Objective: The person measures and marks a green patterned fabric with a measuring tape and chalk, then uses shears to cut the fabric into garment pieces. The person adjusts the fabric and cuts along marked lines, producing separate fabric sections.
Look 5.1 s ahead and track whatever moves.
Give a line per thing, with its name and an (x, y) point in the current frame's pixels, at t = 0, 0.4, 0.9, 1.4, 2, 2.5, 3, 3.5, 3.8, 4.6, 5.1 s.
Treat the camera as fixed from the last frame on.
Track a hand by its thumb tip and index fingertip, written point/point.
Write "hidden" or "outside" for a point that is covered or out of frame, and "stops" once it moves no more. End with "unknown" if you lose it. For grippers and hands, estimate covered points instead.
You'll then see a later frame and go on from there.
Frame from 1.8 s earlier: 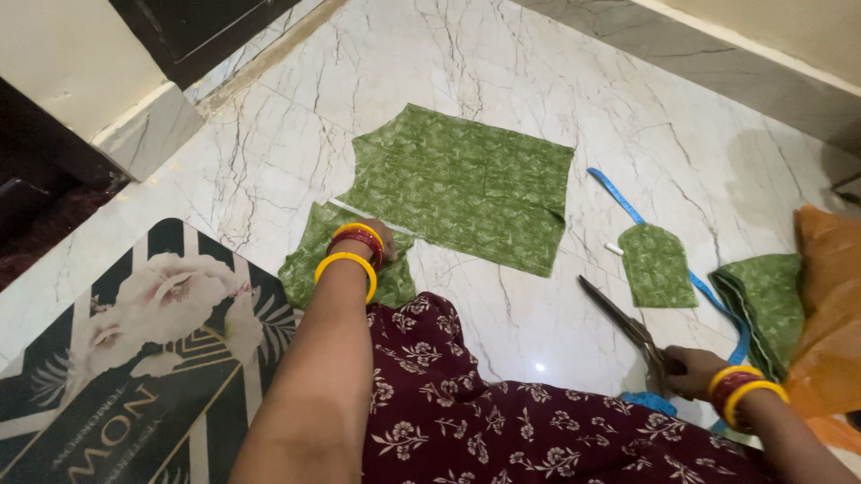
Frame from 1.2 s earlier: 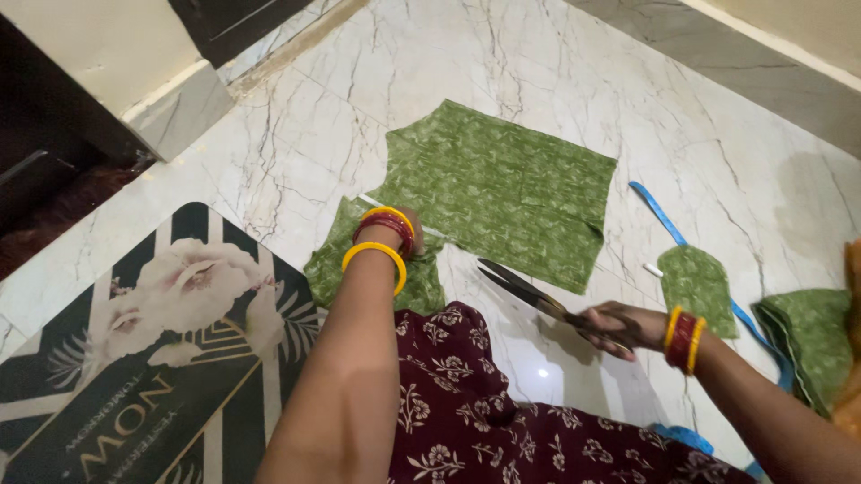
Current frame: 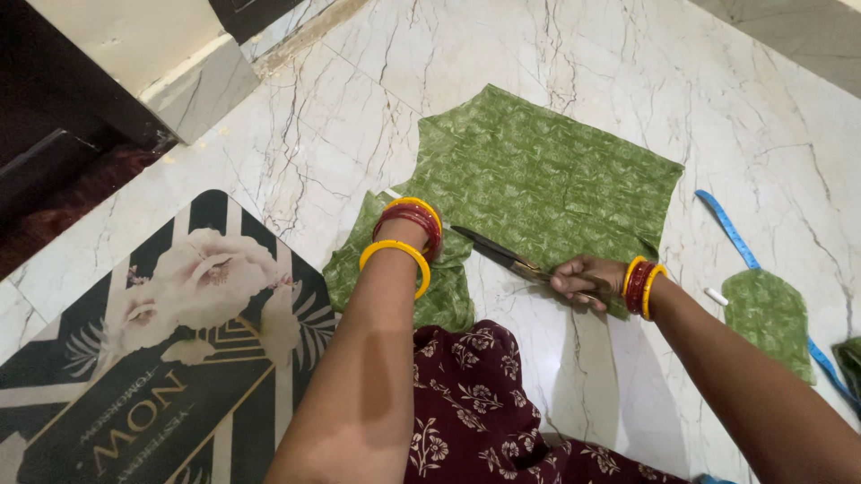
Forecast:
large metal shears: (522, 265) (526, 268) (513, 319) (470, 268) (467, 239) (462, 234) (460, 236) (476, 209) (476, 213) (486, 191) (500, 162)
irregular green fabric scrap with white strip: (383, 266) (387, 263) (406, 260) (431, 254) (423, 249) (419, 250) (418, 250) (415, 252) (415, 250) (408, 254) (408, 253)
left hand: (431, 248)/(429, 237) (428, 243)/(428, 231) (424, 240)/(425, 227) (424, 239)/(427, 226) (425, 236)/(429, 222) (423, 236)/(429, 222) (421, 235)/(427, 221) (420, 237)/(426, 221) (418, 222)/(421, 203) (439, 216)/(451, 207) (436, 227)/(451, 209)
right hand: (551, 283)/(574, 294) (554, 289)/(580, 304) (545, 289)/(540, 349) (490, 265)/(459, 309) (469, 245)/(446, 267) (458, 244)/(437, 274) (458, 240)/(441, 273) (478, 208)/(457, 237) (470, 212)/(454, 235) (484, 188)/(469, 214) (501, 159)/(478, 190)

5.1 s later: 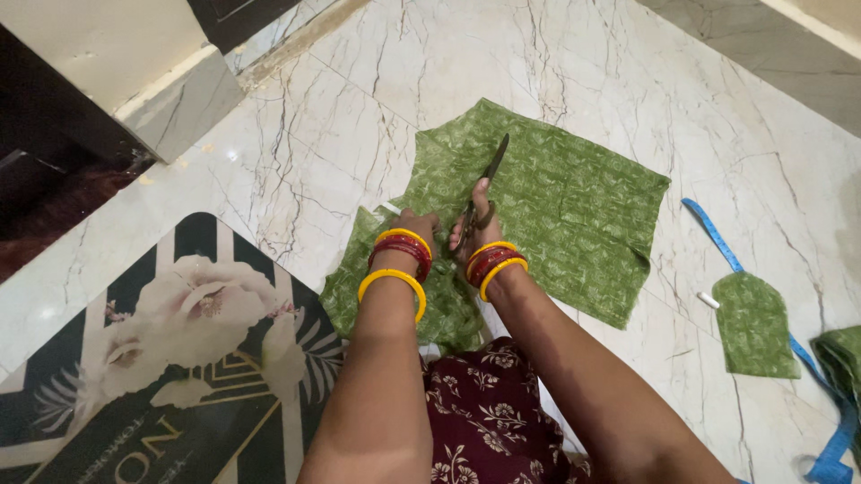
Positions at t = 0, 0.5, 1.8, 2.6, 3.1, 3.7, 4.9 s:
large metal shears: (484, 183) (488, 171) (520, 135) (692, 434) (732, 442) (748, 466) (743, 447)
irregular green fabric scrap with white strip: (393, 276) (391, 271) (398, 251) (432, 213) (470, 203) stops
left hand: (422, 249)/(435, 230) (424, 254)/(433, 232) (437, 275)/(408, 215) (417, 161)/(361, 128) (516, 290)/(504, 270) (454, 291)/(443, 261) (575, 316)/(553, 276)
right hand: (485, 180)/(462, 211) (487, 173)/(468, 200) (514, 153)/(502, 192) (652, 443)/(658, 410) (689, 425)/(677, 392) (654, 405)/(634, 372) (626, 350)/(622, 330)

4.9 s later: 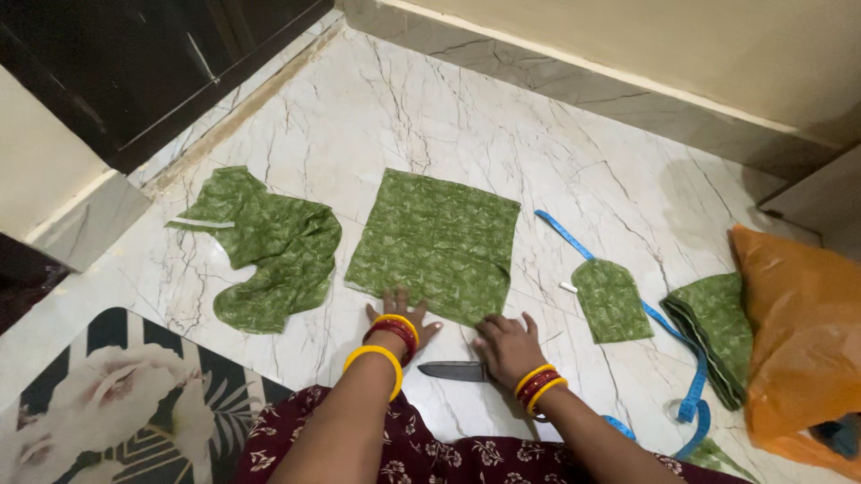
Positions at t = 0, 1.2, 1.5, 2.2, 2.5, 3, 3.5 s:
green patterned fabric panel: (437, 246) (428, 258) (434, 256) (436, 259) (438, 271) (434, 274) (433, 279)
left hand: (441, 325)/(424, 297) (444, 352)/(437, 308) (444, 347)/(436, 311) (421, 334)/(410, 294) (390, 315)/(377, 289) (380, 308)/(349, 302) (354, 339)/(352, 323)
right hand: (478, 342)/(478, 327) (508, 291)/(535, 298) (546, 297)/(574, 280) (570, 352)/(567, 339) (562, 341)/(555, 330) (474, 349)/(472, 332) (439, 367)/(436, 345)

